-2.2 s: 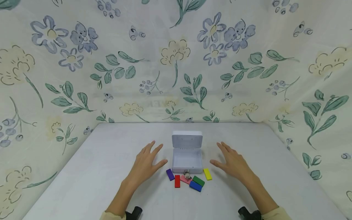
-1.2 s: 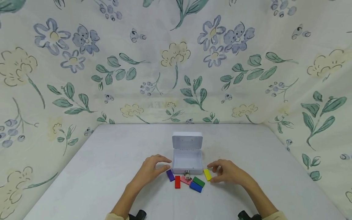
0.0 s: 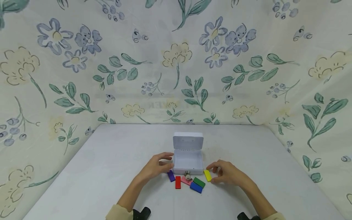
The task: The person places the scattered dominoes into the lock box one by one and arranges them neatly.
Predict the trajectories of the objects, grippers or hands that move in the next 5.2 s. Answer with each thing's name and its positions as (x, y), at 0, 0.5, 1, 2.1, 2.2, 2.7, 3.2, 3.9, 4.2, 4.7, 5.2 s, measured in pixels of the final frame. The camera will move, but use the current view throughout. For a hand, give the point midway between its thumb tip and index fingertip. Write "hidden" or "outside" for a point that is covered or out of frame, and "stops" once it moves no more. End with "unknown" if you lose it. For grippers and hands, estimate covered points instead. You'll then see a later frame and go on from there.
yellow domino: (208, 175) (208, 175) (208, 175) (208, 164) (207, 162) (201, 160) (196, 159) (191, 158) (188, 157) (185, 157) (181, 158)
right hand: (205, 176) (206, 176) (205, 176) (206, 165) (205, 164) (199, 161) (194, 160) (189, 160) (186, 159) (183, 159) (178, 160)

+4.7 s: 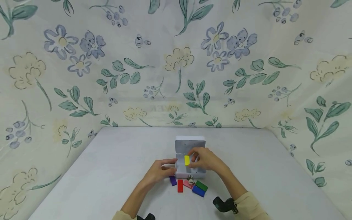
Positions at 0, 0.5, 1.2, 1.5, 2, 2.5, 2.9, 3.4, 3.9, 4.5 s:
yellow domino: (187, 160) (183, 161) (180, 164) stops
right hand: (185, 162) (181, 163) (177, 165) (177, 166) (176, 167) (175, 167) (175, 167) (176, 166) (179, 164) (188, 165)

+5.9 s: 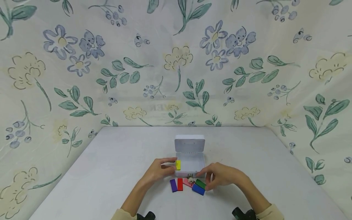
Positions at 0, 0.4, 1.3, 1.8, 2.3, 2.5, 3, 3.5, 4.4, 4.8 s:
green domino: (201, 184) (202, 184) (204, 188) (204, 188) (204, 186) (204, 185) (201, 175) (199, 174) (192, 163) (190, 161)
right hand: (197, 184) (198, 186) (201, 189) (201, 189) (201, 188) (201, 186) (198, 177) (197, 175) (190, 164) (188, 162)

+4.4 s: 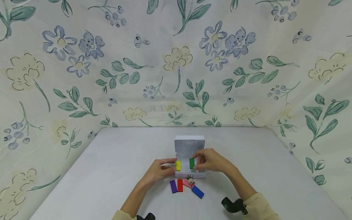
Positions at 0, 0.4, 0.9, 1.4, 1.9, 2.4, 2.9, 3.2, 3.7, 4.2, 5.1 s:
green domino: (192, 163) (190, 162) (186, 162) (183, 164) stops
right hand: (190, 165) (187, 163) (184, 163) (181, 165) (180, 166) (180, 166) (180, 166) (180, 166) (180, 166) (180, 164) (187, 166)

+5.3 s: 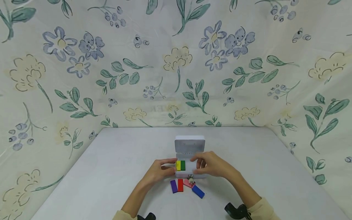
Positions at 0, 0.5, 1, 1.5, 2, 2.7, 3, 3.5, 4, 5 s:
right hand: (189, 168) (192, 173) (194, 178) (195, 186) (195, 191) (196, 193) (197, 193) (197, 194) (198, 194) (198, 191)

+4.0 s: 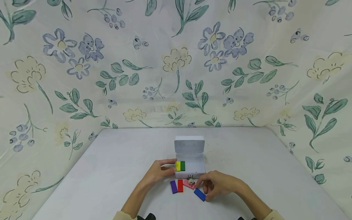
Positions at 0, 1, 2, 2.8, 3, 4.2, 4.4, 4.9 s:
blue domino: (200, 194) (200, 191) (198, 175) (196, 168) (195, 167) (191, 163) stops
right hand: (197, 195) (198, 191) (196, 176) (194, 169) (193, 168) (189, 164) stops

